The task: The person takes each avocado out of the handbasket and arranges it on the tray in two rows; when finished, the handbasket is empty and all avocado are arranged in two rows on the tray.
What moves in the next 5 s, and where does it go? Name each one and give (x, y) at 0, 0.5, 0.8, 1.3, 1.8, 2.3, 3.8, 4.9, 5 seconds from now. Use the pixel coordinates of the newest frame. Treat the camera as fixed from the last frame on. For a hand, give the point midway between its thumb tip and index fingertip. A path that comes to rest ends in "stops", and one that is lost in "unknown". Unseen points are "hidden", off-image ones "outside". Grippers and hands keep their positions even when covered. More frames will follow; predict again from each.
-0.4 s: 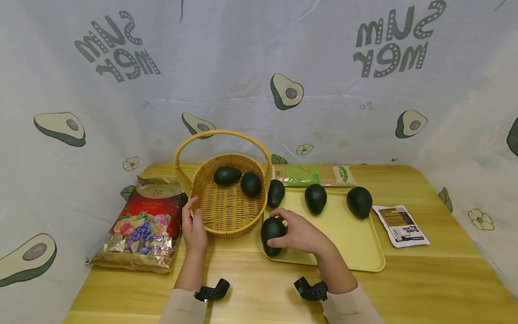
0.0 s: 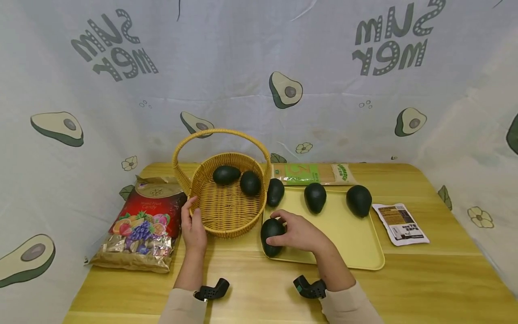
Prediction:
dark green avocado: (250, 183) (250, 183) (250, 183) (250, 183) (250, 183) (250, 183) (235, 191) (225, 202) (225, 201)
right hand: (278, 230) (278, 226) (280, 225) (279, 227) (281, 212) (253, 222) (236, 195) (226, 205) (227, 203)

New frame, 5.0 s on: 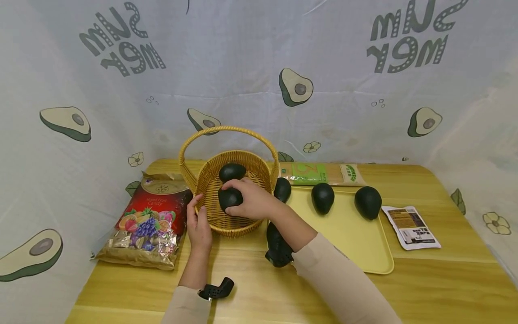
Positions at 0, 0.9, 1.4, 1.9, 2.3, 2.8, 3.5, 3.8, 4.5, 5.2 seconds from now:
dark green avocado: (231, 200) (280, 206) (319, 223) (332, 243) stops
right hand: (233, 202) (285, 206) (325, 218) (337, 239) (333, 240) (335, 240) (335, 241) (339, 235) (293, 221) (237, 187)

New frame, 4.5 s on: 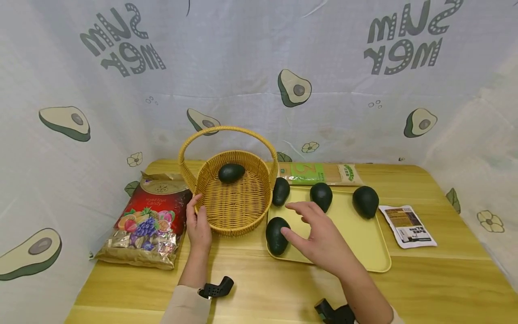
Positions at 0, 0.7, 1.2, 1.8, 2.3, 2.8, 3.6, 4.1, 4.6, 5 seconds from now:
dark green avocado: (231, 173) (231, 173) (227, 172) (228, 173) (224, 179) (220, 179) (212, 172) (219, 181) (248, 194) (267, 200)
right hand: (293, 219) (237, 187) (230, 168) (231, 170) (231, 179) (227, 179) (216, 170) (222, 180) (250, 193) (271, 198)

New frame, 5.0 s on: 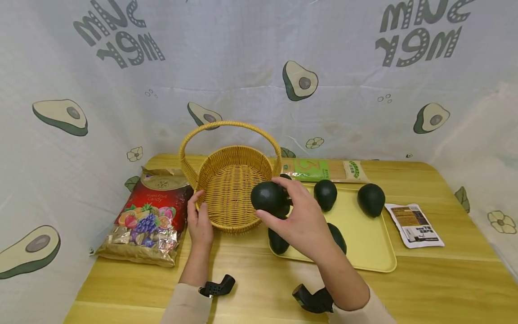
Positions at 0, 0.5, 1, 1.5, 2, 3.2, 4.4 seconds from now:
dark green avocado: (270, 199) (315, 208) (362, 218) (373, 238) (377, 245) stops
right hand: (274, 197) (321, 205) (368, 207) (378, 227) (381, 230) (386, 234) (384, 234)

